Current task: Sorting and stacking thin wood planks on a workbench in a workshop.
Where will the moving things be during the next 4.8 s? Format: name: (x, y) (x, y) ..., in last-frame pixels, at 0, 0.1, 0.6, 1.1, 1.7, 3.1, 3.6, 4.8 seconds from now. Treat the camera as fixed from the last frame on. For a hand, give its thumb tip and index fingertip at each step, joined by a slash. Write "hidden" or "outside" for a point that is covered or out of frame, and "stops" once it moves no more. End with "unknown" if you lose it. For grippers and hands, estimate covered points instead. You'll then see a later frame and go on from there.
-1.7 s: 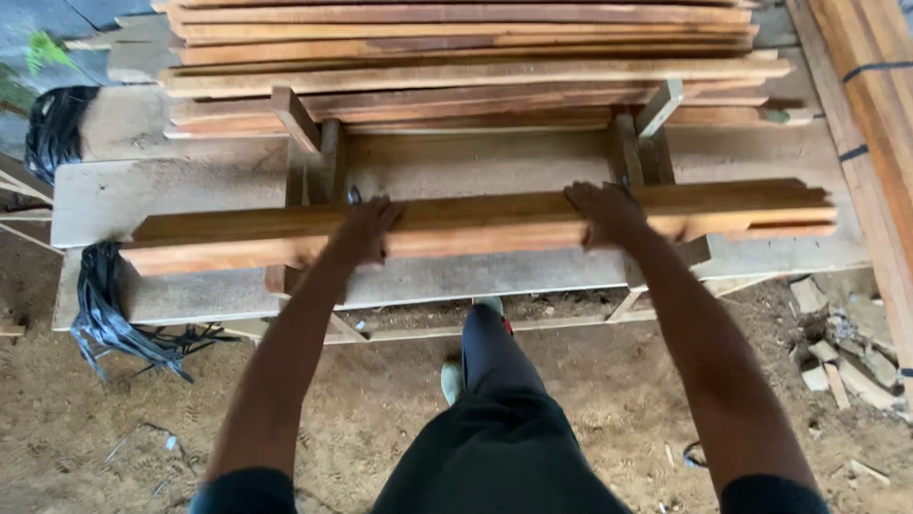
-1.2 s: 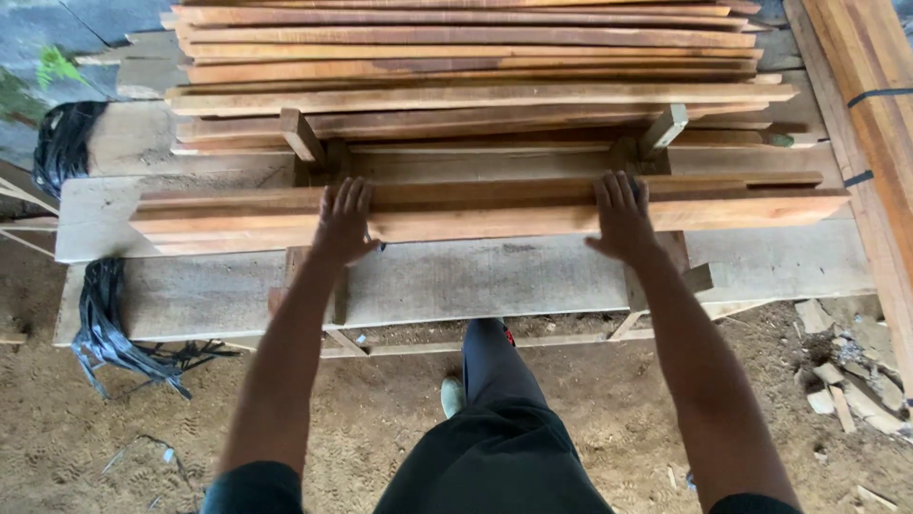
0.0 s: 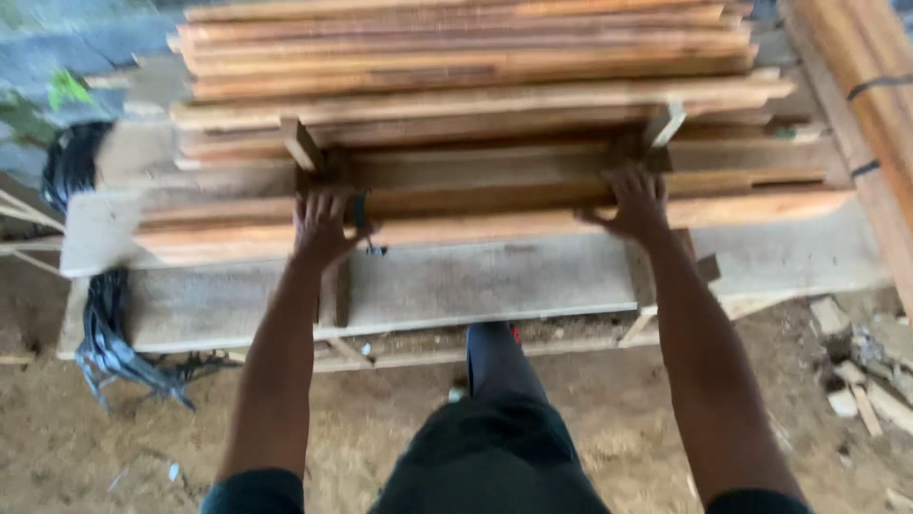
strapped bundle of thin wood planks: (495, 213) (491, 206) (491, 210) (497, 216) (495, 212) (496, 199) (496, 194) (481, 203)
left hand: (373, 232)/(353, 189) (378, 219)/(351, 182) (382, 226)/(356, 189) (386, 215)/(361, 191) (521, 227)/(490, 181) (610, 217)/(588, 180) (625, 220)/(611, 167) (584, 217)/(579, 170)
right hand: (588, 219)/(607, 173) (579, 209)/(603, 168) (573, 206)/(600, 169) (583, 214)/(604, 176) (586, 221)/(591, 175) (721, 211)/(723, 171) (715, 210)/(722, 171) (700, 210)/(711, 167)

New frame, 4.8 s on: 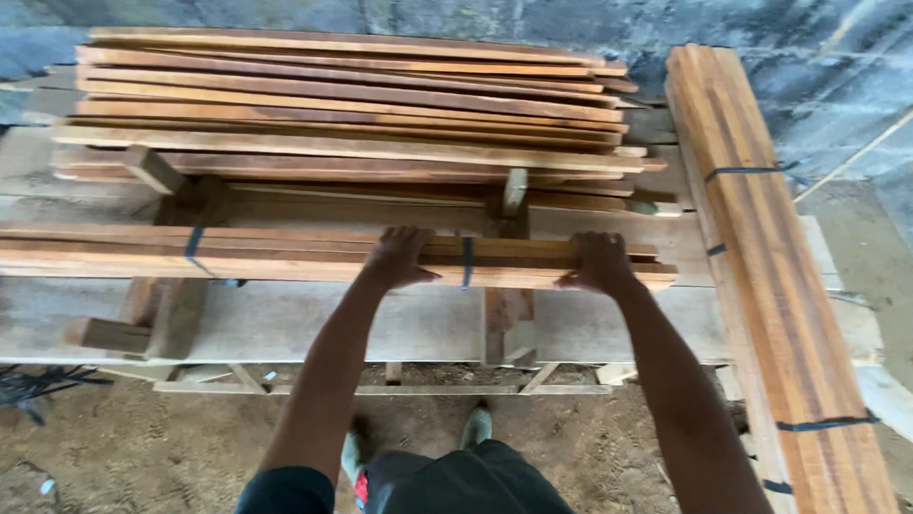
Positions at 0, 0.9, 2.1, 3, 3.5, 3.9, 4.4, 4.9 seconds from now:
strapped bundle of thin wood planks: (328, 256) (345, 263) (323, 260) (293, 246) (248, 245) (285, 252) (296, 250) (301, 248)
left hand: (433, 279)/(432, 233) (254, 274)/(233, 225) (234, 275)/(226, 231) (84, 267)/(58, 221) outside/(33, 210) (6, 247)/(53, 235) (39, 243)/(75, 236) (37, 253)/(66, 246)
right hand: (557, 284)/(573, 242) (402, 286)/(423, 239) (344, 285)/(380, 248) (167, 263)/(203, 228) (174, 265)/(196, 222) (126, 276)/(154, 232) (87, 269)/(140, 238) (115, 273)/(142, 223)

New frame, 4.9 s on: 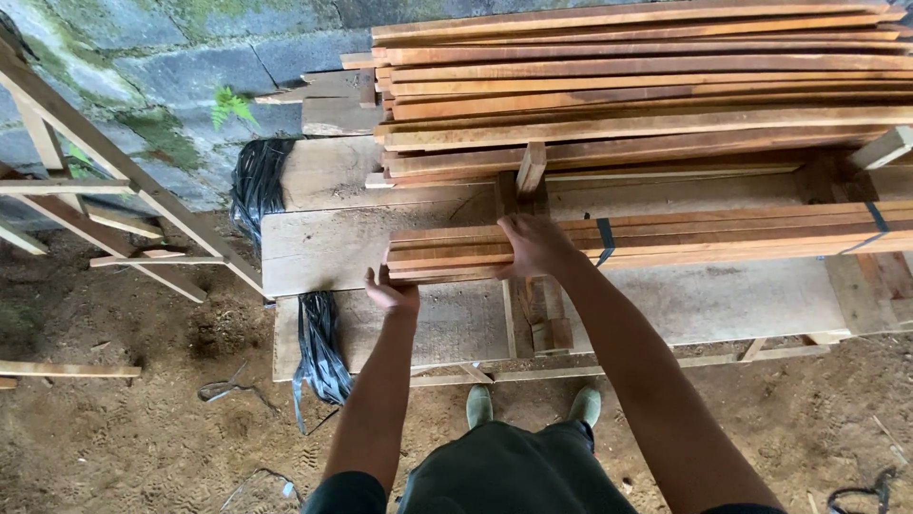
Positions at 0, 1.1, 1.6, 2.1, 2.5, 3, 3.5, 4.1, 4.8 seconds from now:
strapped bundle of thin wood planks: (739, 233) (745, 233) (742, 238) (729, 244) (728, 244) (724, 245) (730, 268) (716, 240) (714, 238)
left hand: (365, 268)/(383, 257) (390, 224)/(408, 220) (497, 245)/(470, 236) (638, 264)/(606, 225) (675, 271)/(652, 224) (674, 266)/(648, 229) (684, 283)/(641, 251) (662, 252)/(654, 213) (649, 278)/(627, 223)
right hand: (495, 278)/(501, 226) (496, 271)/(504, 228) (575, 268)/(575, 220) (716, 266)/(720, 220) (723, 265)/(740, 225) (723, 268)/(736, 230) (736, 280)/(739, 246) (722, 236)/(743, 203) (763, 266)/(782, 202)

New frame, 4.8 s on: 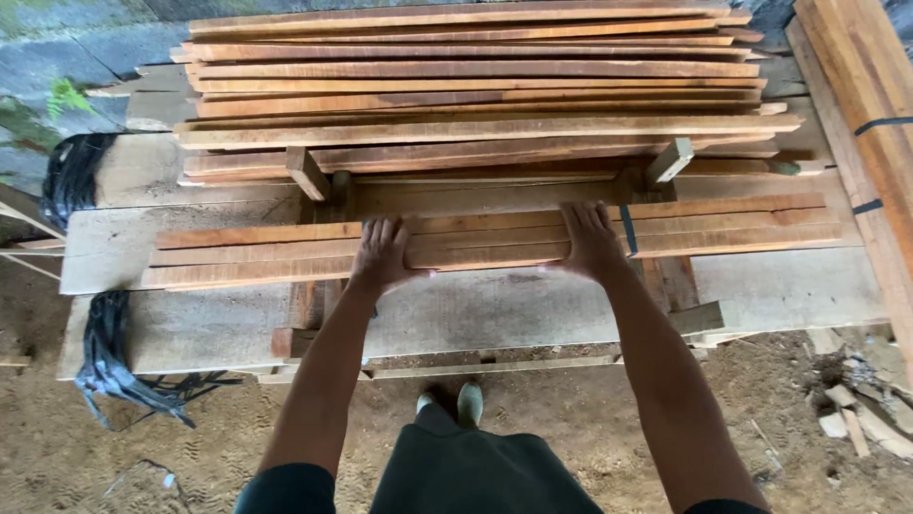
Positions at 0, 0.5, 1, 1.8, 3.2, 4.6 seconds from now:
left hand: (432, 279)/(409, 222) (426, 275)/(412, 210) (427, 274)/(411, 212) (418, 268)/(428, 219) (418, 245)/(423, 205) (436, 255)/(415, 208)
right hand: (546, 270)/(560, 204) (540, 268)/(557, 212) (543, 268)/(556, 211) (549, 260)/(554, 213) (575, 253)/(583, 198) (568, 247)/(585, 200)

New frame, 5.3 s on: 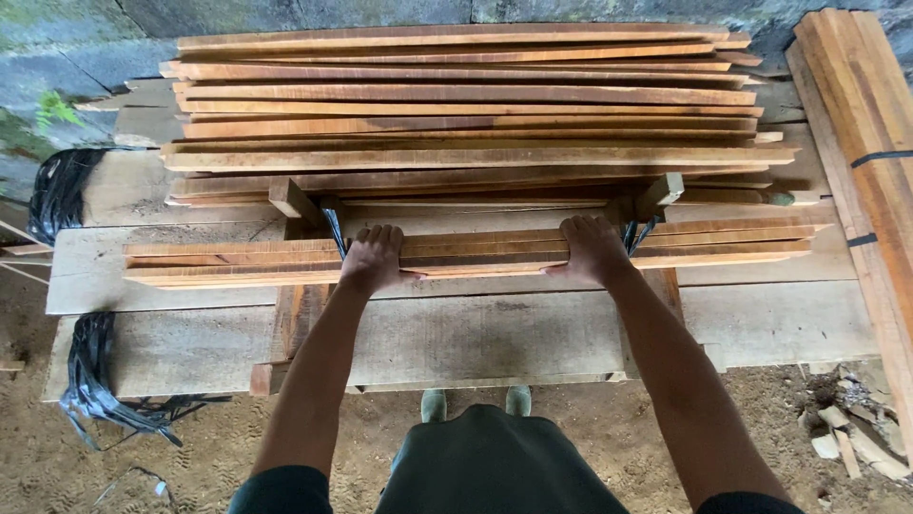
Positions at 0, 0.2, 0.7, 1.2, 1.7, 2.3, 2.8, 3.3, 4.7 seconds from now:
strapped bundle of thin wood planks: (478, 253) (479, 252) (482, 275) (482, 276) (480, 247) (480, 242) stops
left hand: (411, 277)/(396, 240) (421, 276)/(395, 238) (418, 297)/(396, 259) (420, 292)/(402, 249) (416, 255)/(405, 219) (414, 246)/(403, 218) (420, 228)/(410, 202) (423, 233)/(412, 203) (432, 258)/(392, 278)
right hand: (548, 274)/(565, 233) (551, 274)/(568, 234) (555, 300)/(574, 260) (553, 296)/(567, 247) (547, 247)/(566, 213) (550, 235)/(564, 209) (547, 227)/(560, 203) (545, 227)/(562, 206) (519, 214)/(546, 219)

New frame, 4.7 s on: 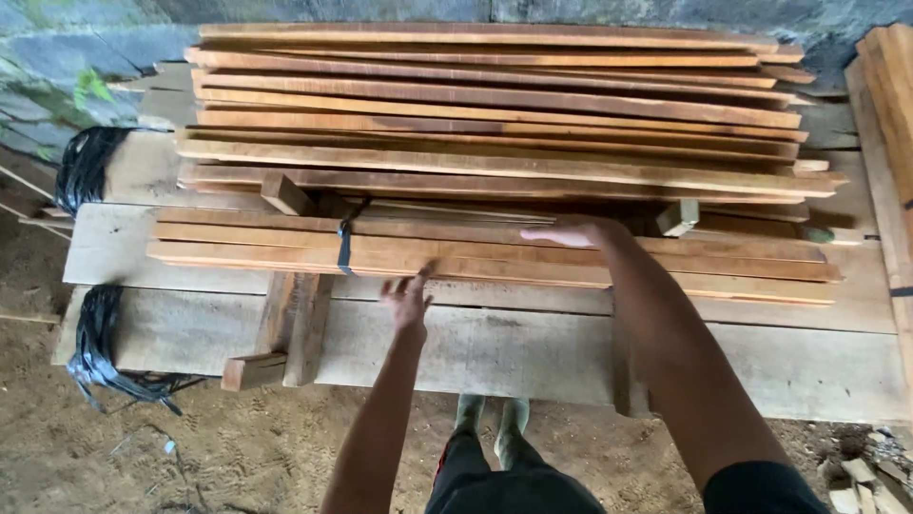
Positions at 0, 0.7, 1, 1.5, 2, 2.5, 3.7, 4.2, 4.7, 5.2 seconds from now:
strapped bundle of thin wood planks: (481, 253) (483, 262) (491, 286) (581, 214) (667, 272) (810, 305) outside outside outside outside
left hand: (428, 268)/(388, 282) (420, 263)/(421, 271) (424, 277)/(424, 283) (459, 186)/(451, 185) (581, 201)/(564, 213) (768, 214)/(711, 218) outside/(910, 309) outside outside outside
right hand: (513, 236)/(547, 240) (527, 252)/(576, 275) (553, 279)/(597, 301) (710, 295)/(810, 216) (726, 368)/(799, 323) (865, 419)/outside outside outside outside outside

